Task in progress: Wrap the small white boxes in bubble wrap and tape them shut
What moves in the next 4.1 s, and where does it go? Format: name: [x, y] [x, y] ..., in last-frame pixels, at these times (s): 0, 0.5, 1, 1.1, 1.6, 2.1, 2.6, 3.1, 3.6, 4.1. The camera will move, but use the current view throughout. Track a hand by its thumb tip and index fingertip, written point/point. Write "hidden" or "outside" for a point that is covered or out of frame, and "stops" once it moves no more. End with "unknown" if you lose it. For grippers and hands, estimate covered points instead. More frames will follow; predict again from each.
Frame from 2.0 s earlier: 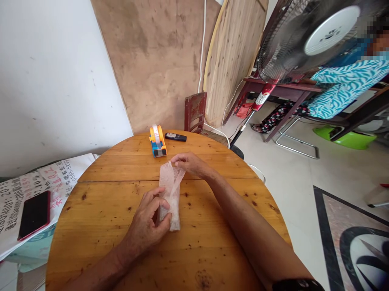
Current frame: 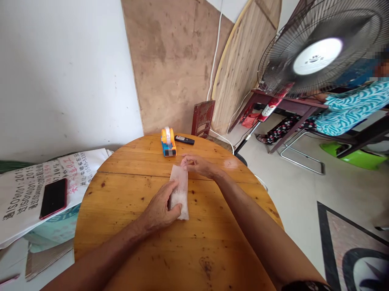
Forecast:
bubble wrap sheet: [179, 192] [180, 192] [180, 190] [180, 190] [179, 189] [178, 193] [176, 209] [175, 209] [176, 207] [174, 203]
left hand: [178, 205]/[179, 183] [178, 205]/[184, 190] [178, 205]/[185, 192] [178, 205]/[184, 192] [178, 203]/[182, 195] [175, 201]/[173, 194] [176, 203]/[177, 196] [169, 218]/[177, 200] [173, 208]/[177, 200] [173, 202]/[175, 197]
right hand: [183, 168]/[182, 168] [180, 172]/[178, 164] [177, 168]/[182, 166] [176, 169]/[181, 168] [176, 167]/[181, 167] [175, 180]/[181, 180] [180, 213]/[178, 215] [178, 220]/[172, 220] [178, 205]/[177, 208] [173, 220]/[178, 178]

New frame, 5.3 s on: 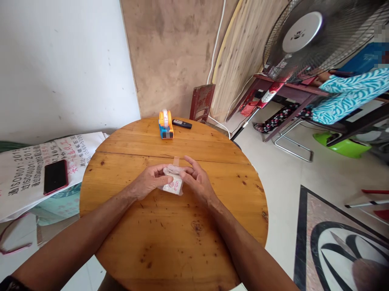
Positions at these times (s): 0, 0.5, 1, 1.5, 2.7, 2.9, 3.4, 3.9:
bubble wrap sheet: [173, 180] [178, 189] [174, 185] [170, 183] [171, 180] stops
small white box with red logo: [173, 184] [176, 193] [174, 186] [171, 183] [172, 179] stops
left hand: [175, 179]/[178, 170] [178, 192]/[183, 182] [175, 180]/[177, 178] [170, 175]/[173, 174] [169, 172]/[171, 172] [169, 171]/[170, 168] [170, 173]/[172, 165] [172, 174]/[174, 165]
right hand: [178, 175]/[182, 156] [186, 167]/[189, 155] [181, 175]/[181, 166] [177, 178]/[171, 168] [175, 187]/[173, 164] [176, 188]/[174, 162] [177, 187]/[176, 161] [176, 187]/[173, 166]

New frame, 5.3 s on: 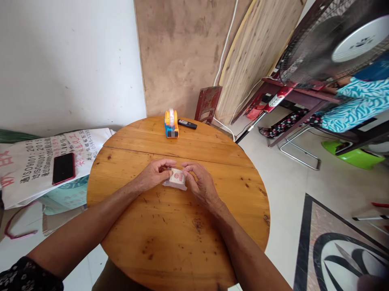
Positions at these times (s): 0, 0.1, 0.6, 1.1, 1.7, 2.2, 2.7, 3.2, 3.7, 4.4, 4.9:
small white box with red logo: [177, 177] [177, 177] [175, 177] [177, 177] [176, 177] [177, 181] [178, 183] [178, 181] [177, 183] stops
left hand: [175, 173]/[176, 164] [175, 174]/[176, 165] [175, 174]/[177, 167] [176, 176]/[178, 168] [176, 176]/[179, 169] [178, 172]/[179, 175] [179, 183]/[177, 161] [182, 192]/[178, 155] [178, 173]/[180, 166] [172, 180]/[178, 154] [174, 168]/[166, 166]
right hand: [185, 172]/[183, 175] [186, 171]/[184, 174] [179, 181]/[179, 180] [185, 173]/[183, 176] [182, 176]/[179, 178] [183, 173]/[182, 168] [184, 171]/[184, 174] [190, 151]/[191, 155] [195, 139]/[194, 144] [187, 160]/[187, 165] [195, 157]/[189, 159]

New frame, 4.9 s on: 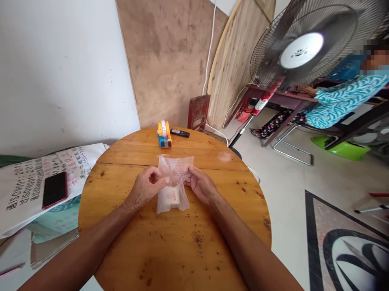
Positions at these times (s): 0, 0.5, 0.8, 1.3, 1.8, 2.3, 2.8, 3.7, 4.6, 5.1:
bubble wrap sheet: [174, 184] [173, 183] [176, 179] [178, 181] [174, 199] [174, 198] [174, 201] [174, 195] [175, 192] [173, 192]
small white box with red logo: [172, 196] [172, 198] [178, 192] [178, 192] [178, 192] [178, 192] [179, 193] [230, 185] [228, 185] [183, 190]
left hand: [168, 179]/[160, 178] [157, 169]/[153, 172] [154, 165]/[150, 161] [164, 189]/[168, 178] [169, 195]/[171, 189] [174, 194]/[176, 171] [174, 212]/[176, 174] [173, 211]/[177, 180] [171, 207]/[174, 182] [170, 207]/[173, 179]
right hand: [188, 166]/[183, 168] [195, 164]/[191, 169] [198, 164]/[196, 167] [200, 169]/[200, 163] [200, 172]/[199, 165] [201, 170]/[197, 169] [184, 202]/[175, 183] [181, 181]/[180, 171] [224, 184]/[228, 170] [186, 197]/[183, 179]

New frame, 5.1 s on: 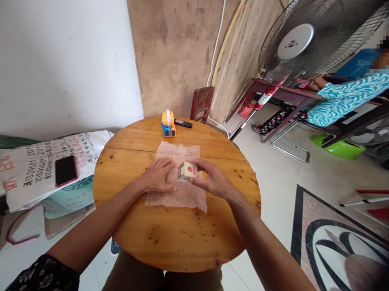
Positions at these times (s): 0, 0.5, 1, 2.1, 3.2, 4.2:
small white box with red logo: [188, 171] [181, 177] stops
left hand: [174, 189]/[177, 165] [164, 179]/[175, 163] [165, 180]/[175, 163] [178, 183]/[181, 177] [175, 184]/[182, 170] [176, 183]/[184, 171]
right hand: [191, 179]/[188, 164] [182, 185]/[178, 170] [181, 187]/[178, 173] [190, 198]/[187, 203] [197, 172]/[195, 170] [194, 175]/[189, 175]

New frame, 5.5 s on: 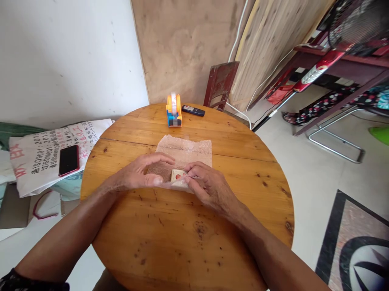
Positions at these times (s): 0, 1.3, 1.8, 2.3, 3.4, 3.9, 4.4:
bubble wrap sheet: [183, 163] [182, 165] [182, 165] [183, 167] [183, 163] [176, 162] [173, 163]
right hand: [188, 177]/[185, 183] [187, 177]/[192, 180] [186, 177]/[193, 179] [187, 174]/[193, 173] [181, 187]/[175, 180] stops

